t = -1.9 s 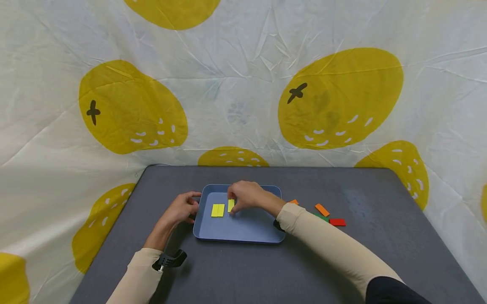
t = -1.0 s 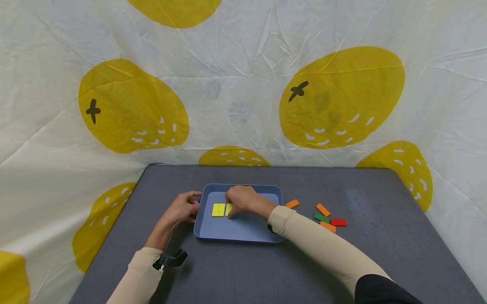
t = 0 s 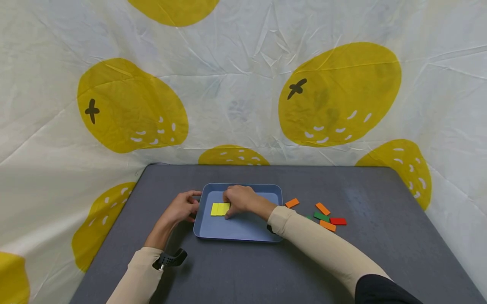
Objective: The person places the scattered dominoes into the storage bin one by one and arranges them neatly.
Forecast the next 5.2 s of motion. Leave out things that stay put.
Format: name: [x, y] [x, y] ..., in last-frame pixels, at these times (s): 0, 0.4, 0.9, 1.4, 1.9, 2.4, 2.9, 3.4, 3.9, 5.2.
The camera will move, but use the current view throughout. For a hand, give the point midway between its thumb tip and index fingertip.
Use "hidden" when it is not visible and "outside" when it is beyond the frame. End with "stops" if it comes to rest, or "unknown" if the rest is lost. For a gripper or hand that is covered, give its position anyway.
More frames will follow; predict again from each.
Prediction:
right hand: [230, 212] [232, 209] [240, 209] [250, 206] [268, 203] [286, 199] [296, 201] [296, 205] [296, 205] [301, 207]

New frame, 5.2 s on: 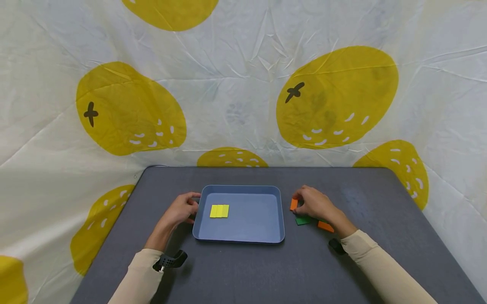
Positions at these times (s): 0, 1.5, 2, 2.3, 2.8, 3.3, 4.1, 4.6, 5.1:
orange domino: [294, 204] [273, 194] [257, 195] [248, 199] [237, 206] [232, 211] stops
right hand: [299, 206] [278, 196] [261, 199] [252, 202] [242, 210] [237, 215] [235, 215] [237, 212] [246, 206]

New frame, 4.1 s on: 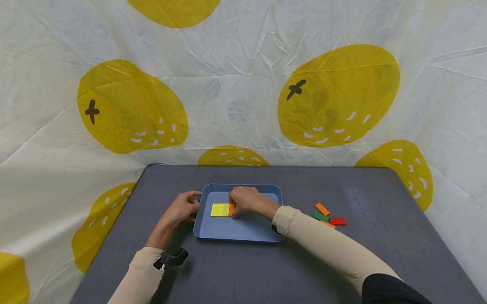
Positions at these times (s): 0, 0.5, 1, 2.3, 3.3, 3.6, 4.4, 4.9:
right hand: [236, 213] [239, 211] [248, 205] [310, 202] [328, 211] stops

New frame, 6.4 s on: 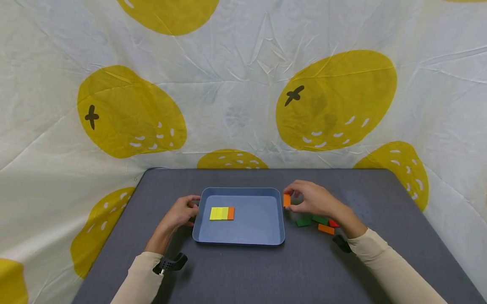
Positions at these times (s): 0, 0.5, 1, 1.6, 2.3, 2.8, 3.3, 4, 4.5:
orange domino: [287, 200] [271, 199] [259, 201] [244, 206] [238, 211] stops
right hand: [291, 202] [275, 203] [262, 204] [248, 210] [242, 215] [240, 216] [244, 210] [270, 203] [290, 204]

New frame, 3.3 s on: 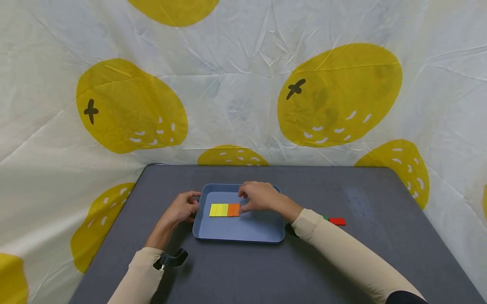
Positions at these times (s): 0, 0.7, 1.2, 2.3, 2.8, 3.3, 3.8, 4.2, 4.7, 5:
green domino: [326, 218] [326, 218] [326, 218] [319, 214] stops
right hand: [244, 206] [271, 199] [291, 200] [329, 226] [332, 227] [329, 226] [330, 231] [329, 229] [326, 228] [321, 225]

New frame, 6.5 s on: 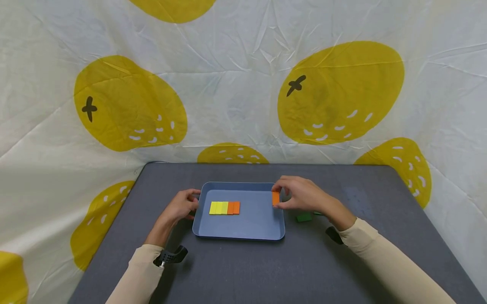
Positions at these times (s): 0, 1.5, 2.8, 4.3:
orange domino: [275, 198] [245, 205] [242, 208] [242, 208]
right hand: [279, 202] [248, 208] [245, 209] [304, 207]

